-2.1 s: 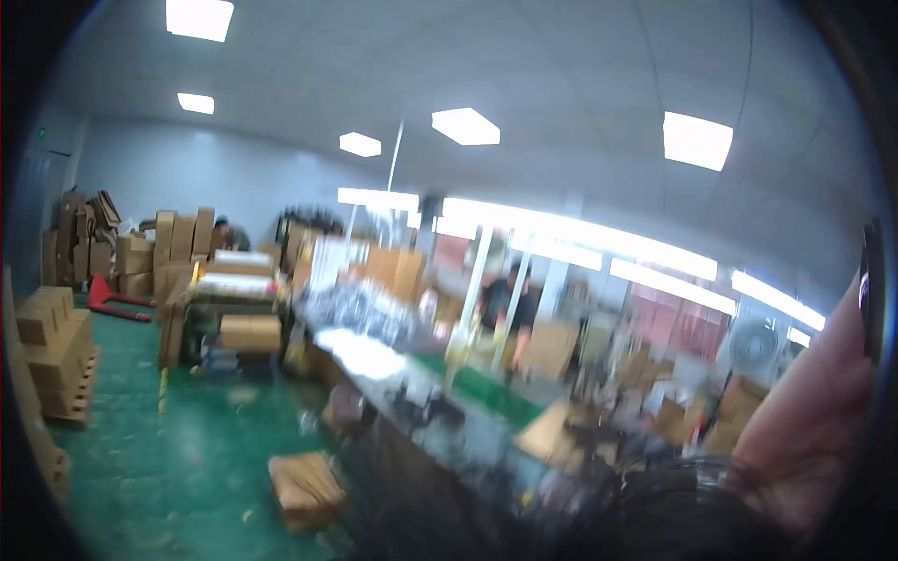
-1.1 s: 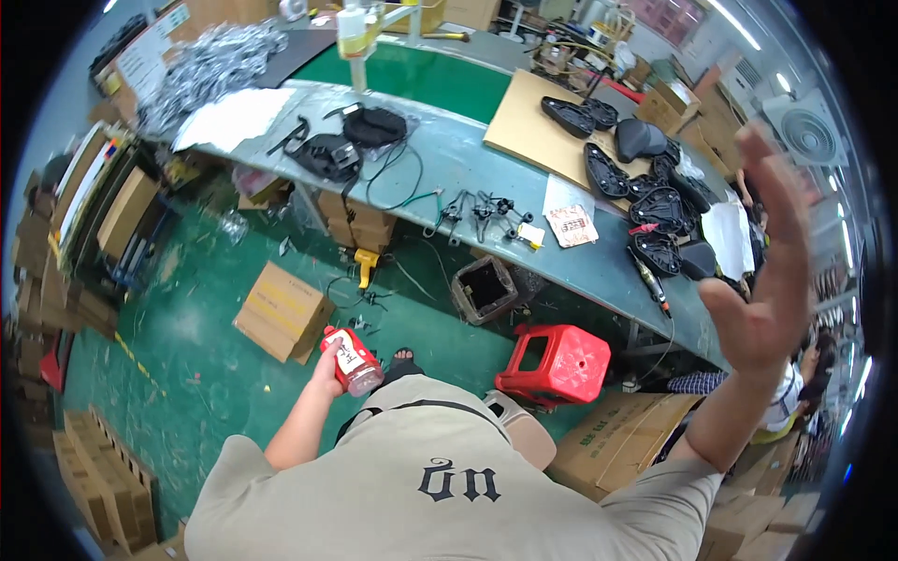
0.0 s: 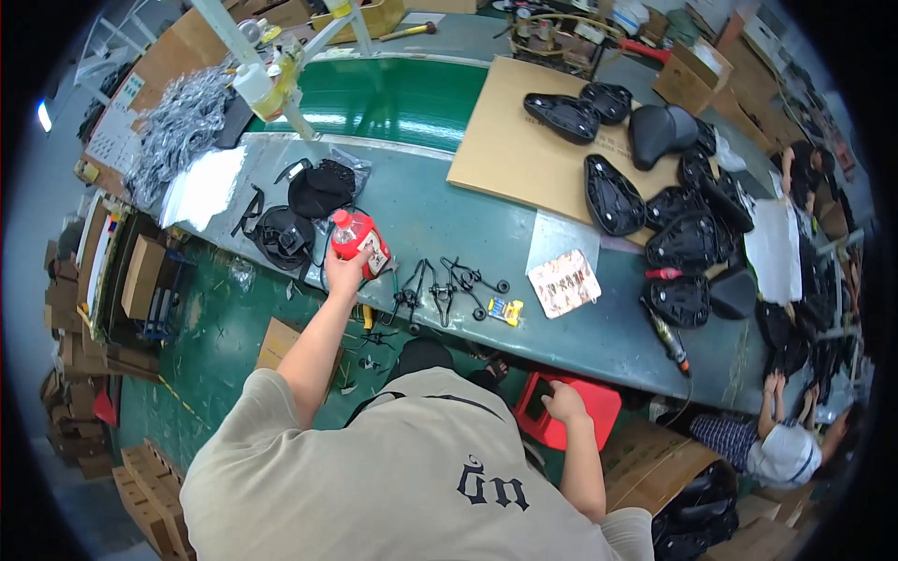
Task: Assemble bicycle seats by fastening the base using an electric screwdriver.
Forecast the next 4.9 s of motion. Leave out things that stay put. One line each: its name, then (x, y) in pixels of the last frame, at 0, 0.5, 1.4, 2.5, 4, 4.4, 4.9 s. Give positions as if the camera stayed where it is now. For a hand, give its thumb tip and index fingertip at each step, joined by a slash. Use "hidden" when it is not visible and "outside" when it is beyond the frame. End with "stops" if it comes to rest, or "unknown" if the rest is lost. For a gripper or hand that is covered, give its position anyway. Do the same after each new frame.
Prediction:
red drink bottle: (361, 244) (311, 184) (406, 151) (571, 428) (401, 463) (355, 468) (316, 459)
left hand: (368, 250)/(349, 236) (318, 187)/(300, 187) (401, 168)/(397, 138) (549, 424)/(578, 407) (391, 474)/(392, 445) (348, 477)/(347, 451) (307, 469)/(308, 444)
right hand: (541, 399)/(550, 384) (504, 384)/(512, 373) (476, 351)/(487, 341) (568, 435)/(583, 428) (447, 482)/(448, 468) (417, 494)/(421, 480) (379, 524)/(387, 516)

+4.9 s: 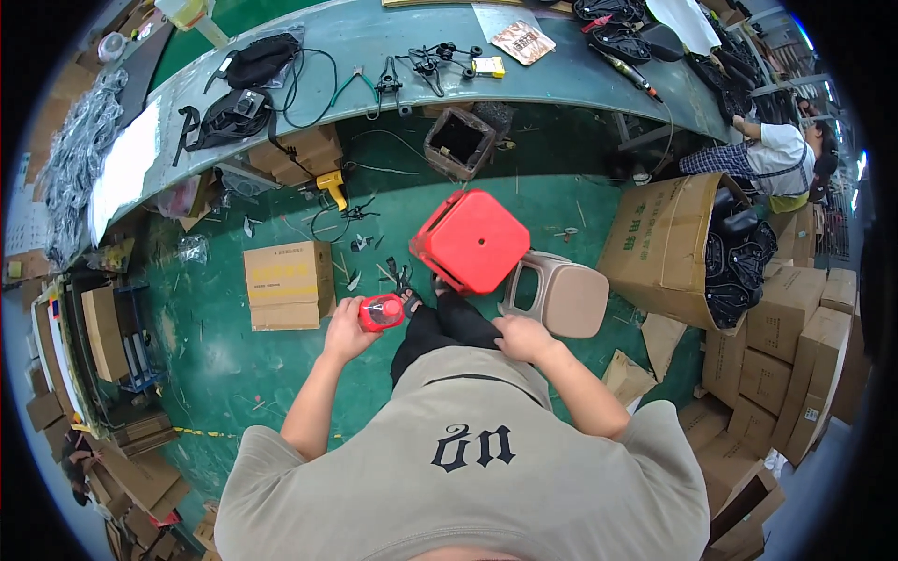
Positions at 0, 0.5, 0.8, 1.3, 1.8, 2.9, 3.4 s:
red drink bottle: (382, 313) (427, 307) (489, 267) (655, 264) (677, 190) hidden hidden
left hand: (378, 335)/(363, 299) (420, 327)/(411, 289) (482, 288)/(477, 251) (648, 276)/(650, 243) (665, 197)/(666, 174) (641, 116)/(636, 109) (639, 114)/(636, 108)
right hand: (495, 343)/(496, 328) (527, 334)/(527, 318) (575, 353)/(575, 342) (668, 288)/(668, 275) (687, 193)/(685, 185) (637, 143)/(636, 138) (696, 159)/(695, 158)

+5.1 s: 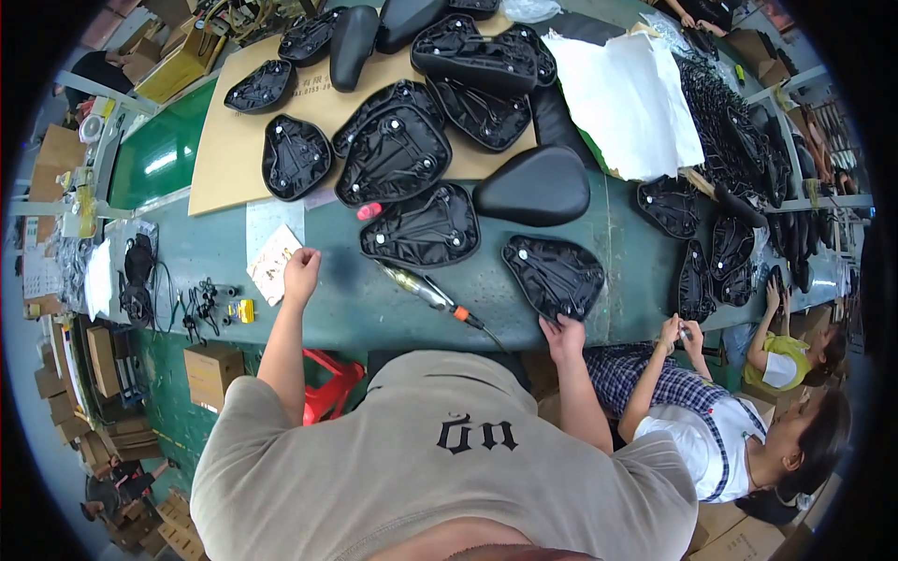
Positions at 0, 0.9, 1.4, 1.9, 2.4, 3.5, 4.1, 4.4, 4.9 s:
black bicycle seat: (554, 276) (613, 248) (613, 248) (613, 248) (613, 248) hidden hidden hidden hidden
black bicycle seat: (296, 157) (290, 167) (299, 171) (301, 171) (543, 207) (544, 258) stops
black bicycle seat: (535, 187) (535, 187) (543, 190) (572, 224) (676, 231) (666, 240) stops
black bicycle seat: (394, 157) (394, 157) (394, 157) (394, 157) (394, 157) (394, 157) (443, 242) (434, 265) (434, 265)
black bicycle seat: (382, 109) (382, 109) (382, 109) (382, 109) (382, 109) (404, 121) (480, 185) (527, 215) (518, 210)
black bicycle seat: (474, 62) (474, 62) (474, 62) (474, 62) (474, 62) (475, 84) (563, 127) (592, 166) (587, 148)
black bicycle seat: (484, 112) (484, 112) (484, 112) (484, 112) (484, 112) (484, 112) (558, 170) (581, 180) (617, 198)
left hand: (316, 251)/(315, 255) (267, 171)/(268, 181) (275, 194)/(271, 183) (267, 190)/(266, 174) (502, 203)/(510, 181) (368, 137)/(364, 142) (450, 175)/(444, 176) (502, 202)/(496, 196) (361, 84)/(332, 61)
right hand: (558, 315)/(558, 310) (570, 280)/(560, 280) (523, 205)/(527, 211) (567, 244)/(591, 247) (674, 235)/(679, 245) (523, 75)/(522, 93) (602, 146)/(596, 153) (631, 178)/(632, 187) (524, 74)/(534, 78)

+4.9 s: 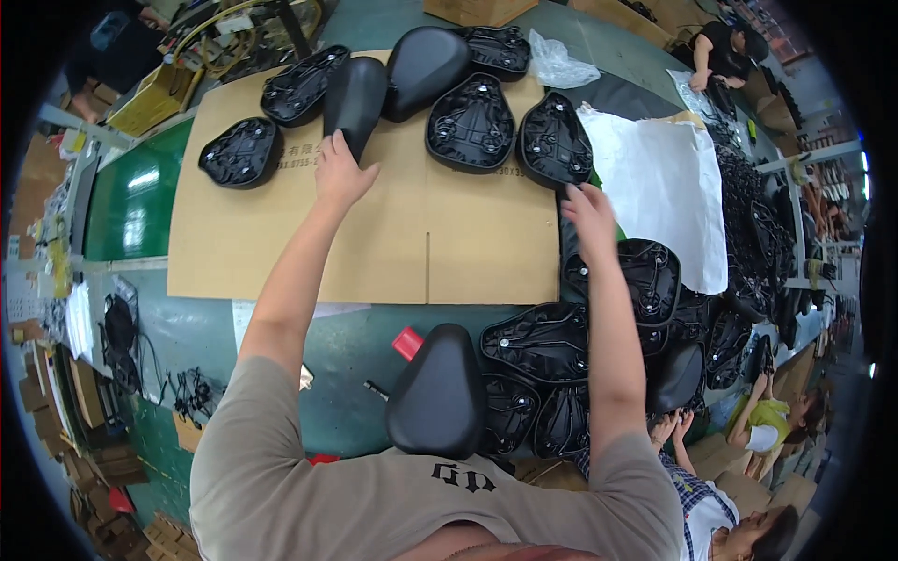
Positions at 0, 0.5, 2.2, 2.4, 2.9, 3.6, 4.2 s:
black bicycle seat: (354, 105) (401, 92) hidden hidden hidden hidden hidden
black bicycle seat: (470, 125) (470, 125) (568, 89) (658, 124) (677, 148) (677, 148) hidden
black bicycle seat: (554, 142) (584, 129) hidden (645, 225) hidden hidden hidden
black bicycle seat: (303, 86) (303, 86) (299, 88) (305, 85) (464, 180) (536, 218) (718, 233)
black bicycle seat: (240, 153) (240, 153) (240, 153) (246, 150) (351, 186) (390, 239) (423, 220)
left hand: (369, 166)/(333, 131) (392, 142)/(366, 104) (311, 124)/(272, 112) (308, 131)/(285, 118) (426, 235)/(423, 217) (373, 299)/(369, 286) (392, 257)/(388, 257)
right hand: (571, 187)/(577, 183) (583, 156)/(576, 157) (605, 92)/(605, 102) (685, 139)/(686, 150) (576, 194)/(590, 176) (571, 224)/(579, 211) (696, 244)/(703, 232)

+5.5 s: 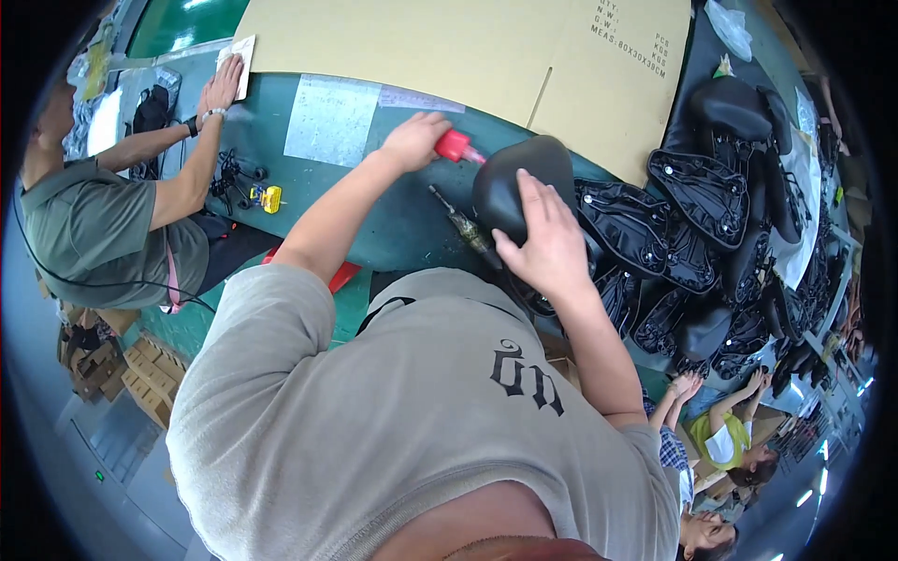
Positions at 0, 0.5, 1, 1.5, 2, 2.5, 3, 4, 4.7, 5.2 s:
flattened cardboard box: (484, 56) (484, 56) outside outside (483, 3) (476, 7) (532, 80) (661, 225) (623, 179) (601, 128)
black bicycle seat: (525, 194) (504, 201) (479, 192) stops
small red glue bottle: (455, 146) (318, 164) (317, 163) (317, 163) (317, 163) (317, 163) hidden hidden hidden hidden
left hand: (432, 151)/(446, 129) (334, 165)/(317, 162) (394, 147)/(391, 145) (416, 71)/(420, 80) (411, 66)/(417, 72) (376, 66)/(384, 70) (338, 123)/(346, 114) (482, 74)/(494, 65) (448, 104)/(446, 70) outside
right hand: (503, 235)/(523, 175) (500, 268)/(494, 227) (627, 154)/(639, 144) (648, 136)/(652, 137) (648, 114)/(659, 125) (669, 99)/(662, 109) (734, 256)/(724, 237) (663, 445)/(665, 419) (628, 435)/(637, 392) (537, 414)/(531, 373)

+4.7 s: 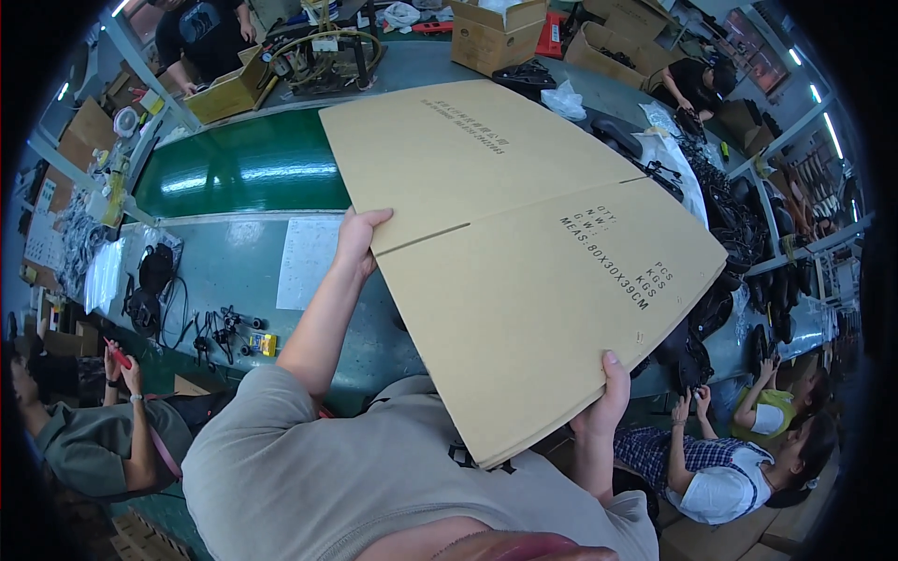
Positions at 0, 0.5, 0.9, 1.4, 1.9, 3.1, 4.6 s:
flattened cardboard box: (512, 231) (490, 214) (458, 198) (437, 198) (432, 202) (458, 200) (447, 191)
left hand: (387, 211)/(382, 198) (367, 149)/(376, 154) (289, 197)/(313, 192) (327, 282)/(334, 272) (399, 294)/(429, 281) (384, 268)/(416, 267) (380, 282)/(394, 275)
right hand: (607, 355)/(594, 332) (502, 344)/(487, 330) (552, 319)/(509, 310) (516, 287)/(489, 282) (509, 307)/(493, 283) (510, 64)/(503, 61) (555, 287)/(545, 273)

